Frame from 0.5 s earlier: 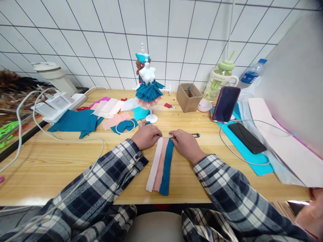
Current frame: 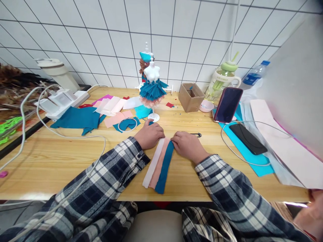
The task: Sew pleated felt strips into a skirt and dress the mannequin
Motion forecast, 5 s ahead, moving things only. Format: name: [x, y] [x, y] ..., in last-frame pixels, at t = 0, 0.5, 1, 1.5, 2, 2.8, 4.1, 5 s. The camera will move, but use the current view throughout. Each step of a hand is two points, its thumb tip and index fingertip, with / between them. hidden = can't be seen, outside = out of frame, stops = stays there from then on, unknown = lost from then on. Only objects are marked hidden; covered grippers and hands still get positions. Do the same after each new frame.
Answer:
thin white tape roll: [127, 125] [127, 125] [127, 125] [127, 125] [129, 121] [114, 105] [169, 132] [165, 133]
left hand: [161, 136]/[164, 139] [167, 144]/[168, 141] [167, 143]/[171, 141] [168, 143]/[170, 141] [138, 120]/[142, 118] [119, 111]/[118, 109] [170, 144]/[174, 139] [170, 145]/[171, 143]
right hand: [173, 141]/[172, 142] [177, 142]/[172, 141] [179, 142]/[175, 142] [181, 142]/[172, 141] [189, 133]/[182, 122] [186, 133]/[178, 127] [173, 142]/[174, 134] [171, 138]/[172, 132]

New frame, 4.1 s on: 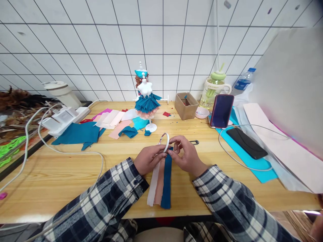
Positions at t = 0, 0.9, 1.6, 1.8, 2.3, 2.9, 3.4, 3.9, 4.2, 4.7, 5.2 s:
thin white tape roll: [165, 143] [161, 144] [159, 141] [159, 143] [124, 126] [128, 134] stops
left hand: [167, 154]/[171, 149] [168, 155]/[169, 153] [166, 150]/[166, 151] [163, 150]/[160, 155] [133, 130]/[134, 132] [161, 132]/[161, 136] [162, 139]/[162, 144] [156, 137]/[162, 135] [162, 143]/[168, 137] [161, 146]/[167, 137] [164, 149]/[168, 139]
right hand: [170, 152]/[170, 144] [168, 148]/[169, 142] [170, 145]/[168, 143] [169, 148]/[168, 149] [178, 140]/[179, 140] [164, 134]/[164, 136] [163, 140]/[163, 142] [166, 139]/[163, 137] [167, 139]/[164, 139] [167, 139]/[164, 138] [168, 139]/[166, 139]

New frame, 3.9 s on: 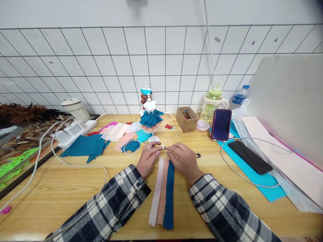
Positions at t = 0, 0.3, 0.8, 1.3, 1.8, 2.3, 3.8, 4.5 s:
left hand: [159, 150]/[165, 148] [164, 156]/[170, 150] [163, 159]/[169, 150] [167, 162]/[171, 152] [165, 156]/[167, 157] [165, 156]/[169, 154] [165, 158]/[168, 159] [162, 153]/[165, 155]
right hand: [169, 152]/[165, 150] [169, 152]/[167, 152] [169, 152]/[166, 151] [171, 152]/[169, 152] [166, 155]/[165, 156] [169, 154]/[166, 153] [169, 155]/[169, 155] [189, 112]/[187, 112]

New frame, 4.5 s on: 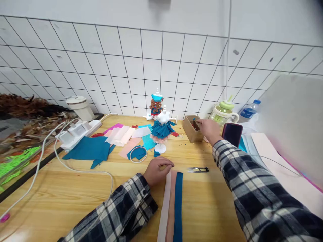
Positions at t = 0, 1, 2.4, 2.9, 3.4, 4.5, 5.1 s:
left hand: [172, 166]/[174, 168] [168, 161]/[171, 163] [166, 166]/[168, 170] [172, 173]/[172, 177] [177, 172]/[178, 173] [178, 170]/[177, 170] [178, 170]/[180, 170]
right hand: [200, 123]/[197, 123] [179, 142]/[171, 137] [186, 158]/[182, 155] [178, 169]/[174, 171] [180, 171]/[179, 172] [183, 173]/[181, 173] [184, 171]/[183, 171]

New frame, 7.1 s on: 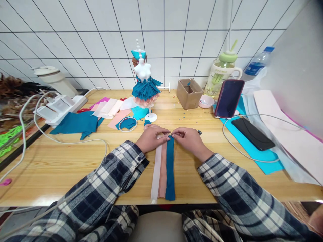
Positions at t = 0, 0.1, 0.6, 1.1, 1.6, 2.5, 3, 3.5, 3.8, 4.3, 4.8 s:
pink, peach and teal layered felt strip: [164, 167] [164, 165] [164, 166] [165, 165] [164, 166] [163, 167] [163, 167] [165, 169] [170, 167] [162, 168] [155, 133]
left hand: [170, 139]/[170, 134] [170, 139]/[170, 135] [168, 136]/[168, 136] [168, 138]/[169, 138] [167, 138]/[168, 138] [166, 142]/[169, 143] [162, 131]/[161, 132] [163, 137]/[161, 136] [163, 137]/[160, 138] [163, 137]/[160, 137] [151, 121]/[146, 109]
right hand: [174, 136]/[171, 135] [174, 136]/[172, 135] [173, 136]/[171, 133] [174, 137]/[172, 137] [174, 140]/[170, 137] [175, 138]/[170, 137] [172, 138]/[170, 140] [170, 138]/[172, 138] [172, 136]/[172, 136] [170, 139]/[169, 139] [174, 146]/[170, 146]

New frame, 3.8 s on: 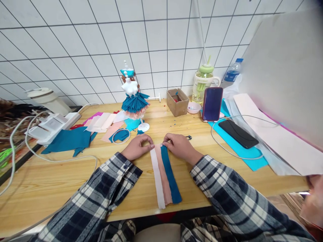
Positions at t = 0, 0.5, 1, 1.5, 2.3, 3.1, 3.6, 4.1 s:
pink, peach and teal layered felt strip: [164, 175] [156, 177] [146, 143] [152, 145] [152, 142] [153, 141] [154, 141] [156, 140]
left hand: [155, 145]/[153, 147] [155, 146]/[153, 146] [143, 132]/[137, 121] [151, 151]/[149, 147] [155, 158]/[152, 160] [157, 159]/[157, 162] [154, 158]/[159, 160] [155, 154]/[156, 156]
right hand: [164, 144]/[165, 143] [162, 147]/[162, 147] [164, 153]/[161, 154] [166, 159]/[165, 160] [165, 155]/[167, 156] [164, 154]/[168, 156] [164, 157]/[162, 155] [164, 154]/[162, 154]

